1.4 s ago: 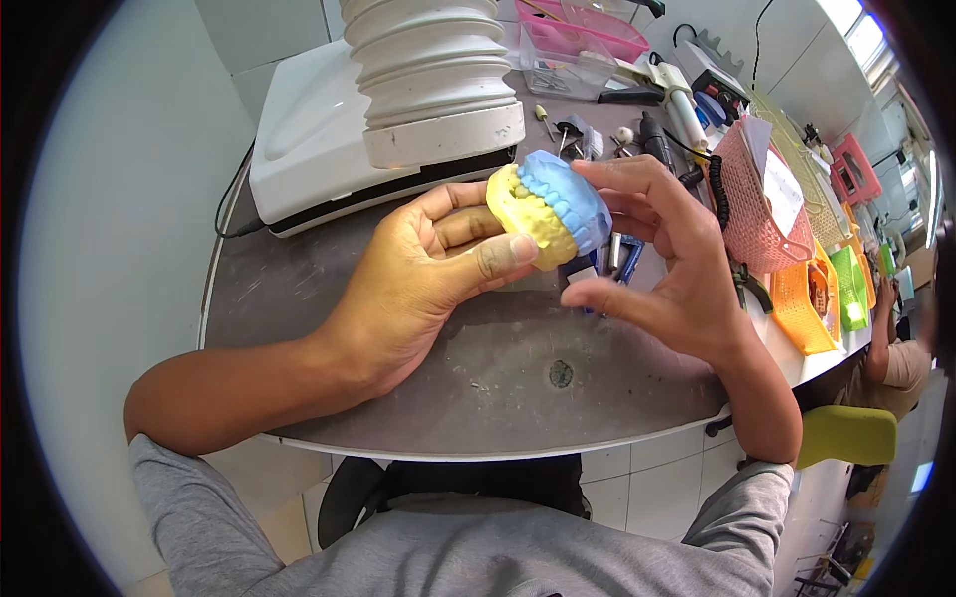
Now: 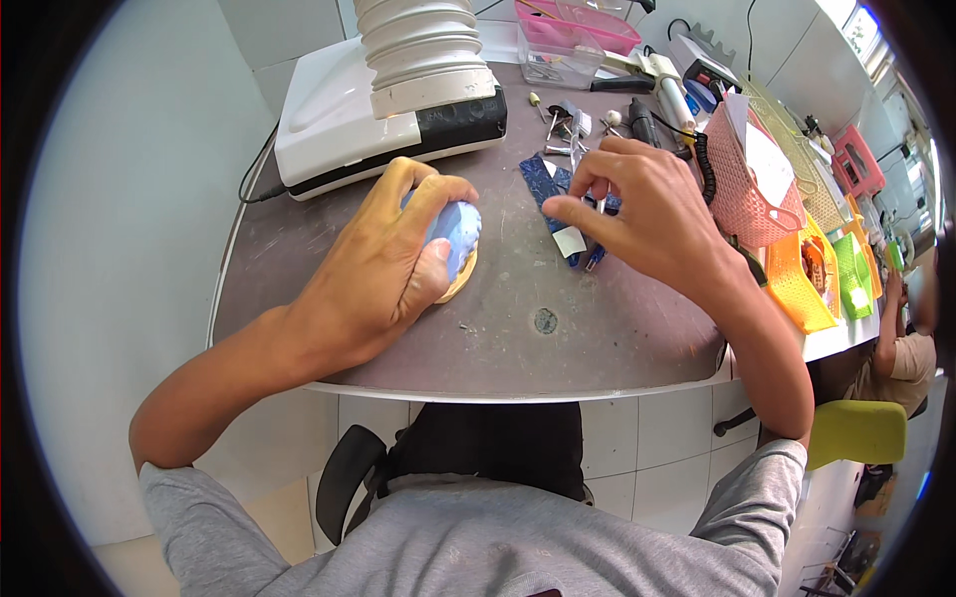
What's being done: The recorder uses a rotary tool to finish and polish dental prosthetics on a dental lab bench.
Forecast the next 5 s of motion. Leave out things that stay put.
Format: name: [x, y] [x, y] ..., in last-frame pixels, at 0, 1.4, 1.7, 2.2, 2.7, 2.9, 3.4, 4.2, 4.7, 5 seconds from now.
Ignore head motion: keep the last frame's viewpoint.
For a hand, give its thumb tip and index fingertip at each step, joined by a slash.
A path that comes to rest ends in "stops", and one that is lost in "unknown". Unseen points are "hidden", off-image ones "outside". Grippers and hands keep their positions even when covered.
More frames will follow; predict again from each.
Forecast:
blue dental cast: [453, 231] [459, 198] stops
yellow dental cast: [462, 275] [470, 248] stops
blue articulating paper strip with white tab: [550, 203] [491, 277] [494, 285] [497, 250] [503, 232] [502, 231] [504, 232] [506, 233] [501, 230] [494, 224]
left hand: [439, 250]/[461, 196] [460, 242]/[503, 171] [457, 253]/[502, 160] [466, 226]/[490, 150] [465, 223]/[489, 151] [462, 234]/[491, 150] [464, 236]/[494, 154] [463, 241]/[497, 159] [472, 229]/[486, 173] [466, 230]/[485, 177]
right hand: [565, 204]/[594, 194] [513, 261]/[510, 269] [517, 264]/[518, 272] [506, 232]/[512, 240] [501, 212]/[507, 206] [503, 210]/[509, 203] [502, 207]/[509, 207] [508, 211]/[511, 213] [501, 209]/[497, 206] [502, 209]/[494, 204]

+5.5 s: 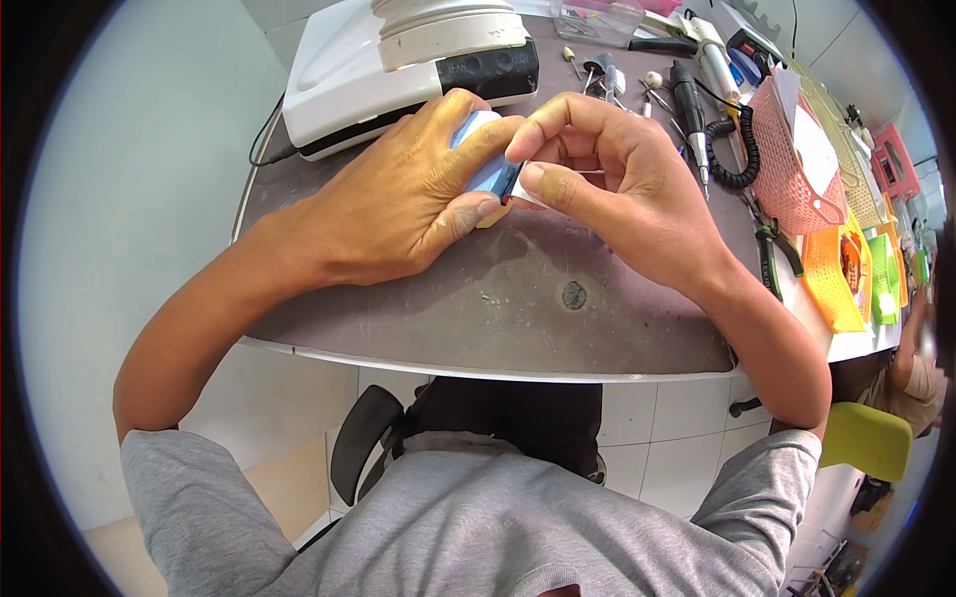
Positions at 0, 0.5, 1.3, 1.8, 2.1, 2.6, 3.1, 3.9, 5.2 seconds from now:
blue dental cast: [485, 155] [489, 150] [486, 150] [365, 204] [349, 193] stops
yellow dental cast: [493, 215] [493, 215] [493, 215] [493, 215] [493, 215] [504, 171] [503, 177] [545, 173] [554, 142]
blue articulating paper strip with white tab: [515, 182] [518, 180] [536, 186] [619, 94] [600, 101] stops
black rotary handpiece: [689, 112] [689, 112] [689, 112] [689, 112] [689, 112] [689, 112] [688, 104] [753, 145] [604, 202]
small ivory dental crown: hidden hidden hidden [497, 200] [497, 200] [492, 203] [488, 205] [526, 199] [539, 164]
left hand: [493, 196]/[522, 133] [494, 197]/[527, 131] [473, 200]/[519, 102] [358, 250]/[375, 142] [366, 227]/[373, 124] [493, 239]/[487, 161] [482, 224]/[477, 197] [518, 214]/[516, 186] [533, 177]/[535, 163]
right hand: [538, 174]/[522, 160] [532, 177]/[520, 167] [555, 163]/[542, 163] [695, 80]/[688, 54] [725, 95]/[751, 124] [686, 129]/[729, 151] [689, 128]/[729, 149] [676, 106]/[650, 111] [556, 175]/[590, 128]

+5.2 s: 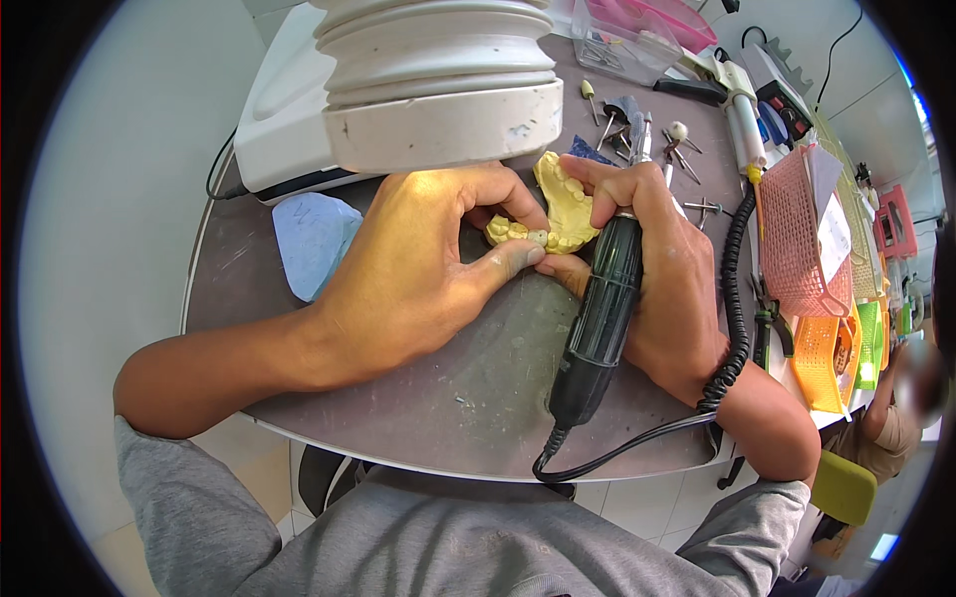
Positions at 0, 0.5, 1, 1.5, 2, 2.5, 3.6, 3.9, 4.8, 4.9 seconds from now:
yellow dental cast: [559, 213] [565, 212] [539, 235] stops
black rotary handpiece: [606, 301] [613, 297] [719, 343] [656, 360] [650, 370] [647, 366] [642, 372] [641, 378] [632, 380] [630, 380]
small ivory dental crown: [538, 237] [542, 207] [498, 209] [507, 218] [509, 222] [510, 221] [510, 223] [511, 224] stops
left hand: [529, 254]/[532, 235] [538, 240]/[543, 209] [503, 216]/[513, 187] [501, 225]/[515, 200] [507, 232]/[520, 213] [511, 234]/[524, 214] [507, 233]/[522, 217] [508, 233]/[521, 213] [511, 239]/[514, 224] [512, 239]/[514, 225]
right hand: [555, 254]/[606, 207] [556, 260]/[619, 210] [578, 255]/[582, 168] [558, 285]/[589, 228] [560, 292]/[580, 238] [561, 293]/[575, 239] [558, 292]/[568, 239] [560, 285]/[583, 229] [536, 287]/[571, 251] [536, 289]/[571, 254]

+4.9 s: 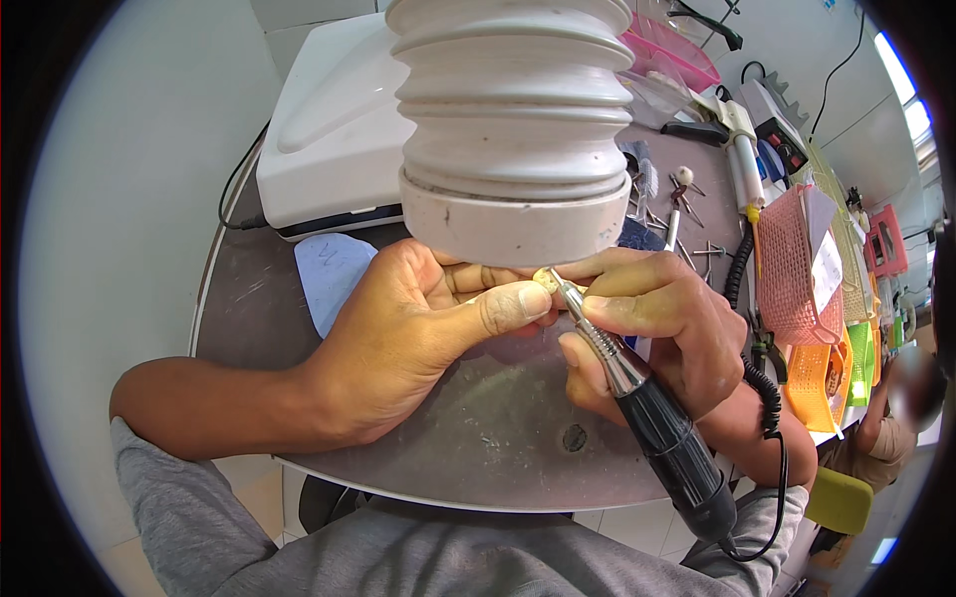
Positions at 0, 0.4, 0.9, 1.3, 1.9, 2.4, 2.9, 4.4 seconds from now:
black rotary handpiece: [659, 424] [660, 424] [661, 423] [663, 423] [669, 420] [692, 408] stops
left hand: [544, 292]/[541, 275] [545, 293]/[542, 276] [543, 290]/[544, 273] [545, 287]/[546, 274] [539, 281]/[550, 266] [534, 278]/[551, 258] stops
right hand: [561, 337]/[599, 308] [563, 334]/[600, 305] [569, 335]/[592, 296] [568, 334]/[597, 301] [574, 333]/[604, 299] [598, 347]/[621, 302] [581, 343]/[609, 311] [593, 337]/[616, 293]

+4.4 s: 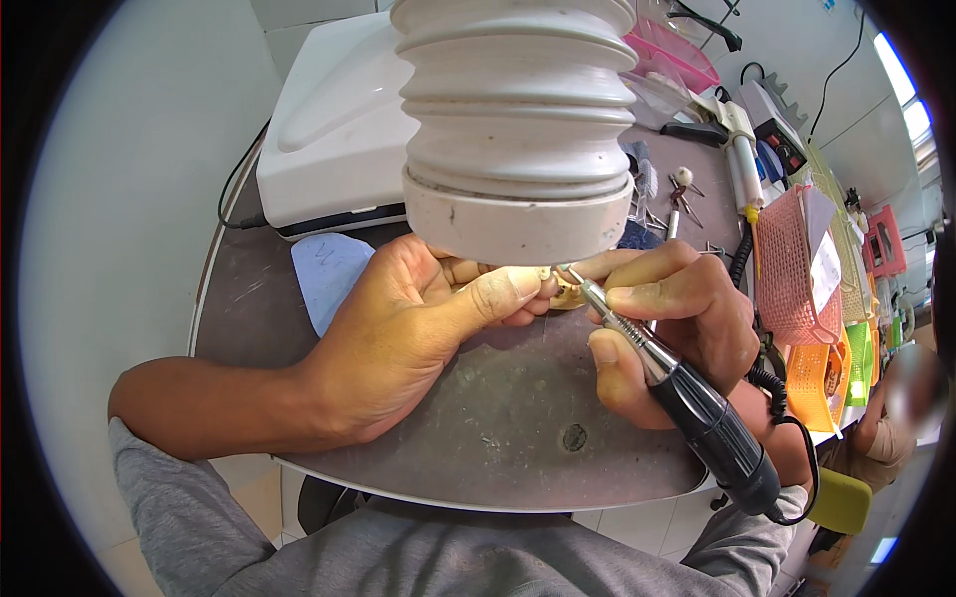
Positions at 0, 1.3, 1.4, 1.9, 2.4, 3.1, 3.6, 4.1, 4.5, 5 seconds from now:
black rotary handpiece: [690, 407] [673, 409] [672, 408] [669, 409] [671, 409] [682, 414] [673, 417] stops
right hand: [592, 336]/[615, 292] [575, 335]/[601, 287] [574, 335]/[599, 287] [572, 334]/[600, 289] [572, 337]/[598, 289] [587, 343]/[617, 293] [569, 347]/[606, 308] [564, 345]/[597, 314] stops

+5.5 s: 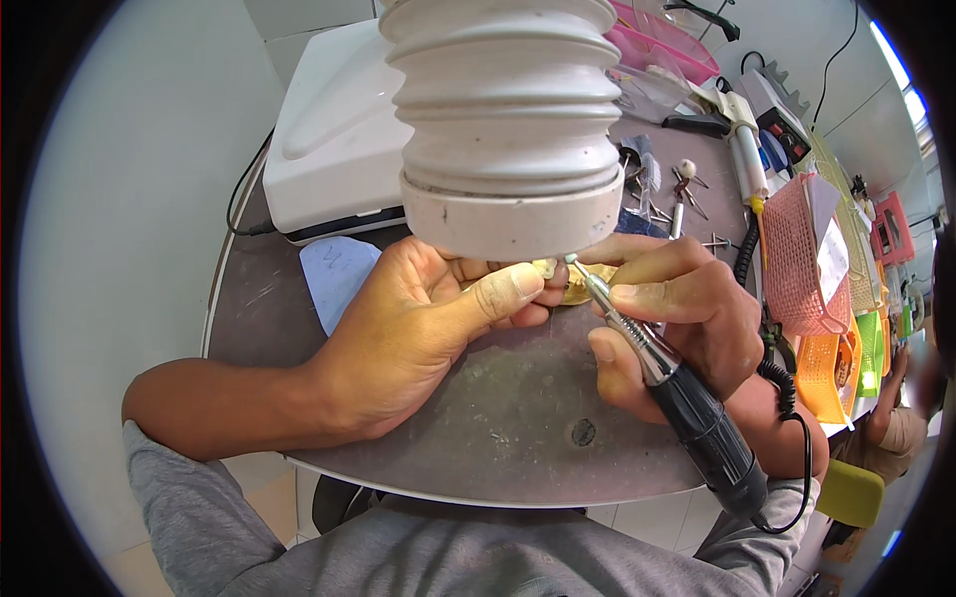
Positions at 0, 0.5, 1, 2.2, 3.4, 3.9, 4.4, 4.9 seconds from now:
right hand: [594, 333]/[622, 286] [586, 342]/[624, 307] [583, 341]/[616, 309] [576, 339]/[609, 301] [576, 335]/[605, 298] [590, 331]/[624, 291] [576, 343]/[607, 307] [583, 332]/[616, 310]

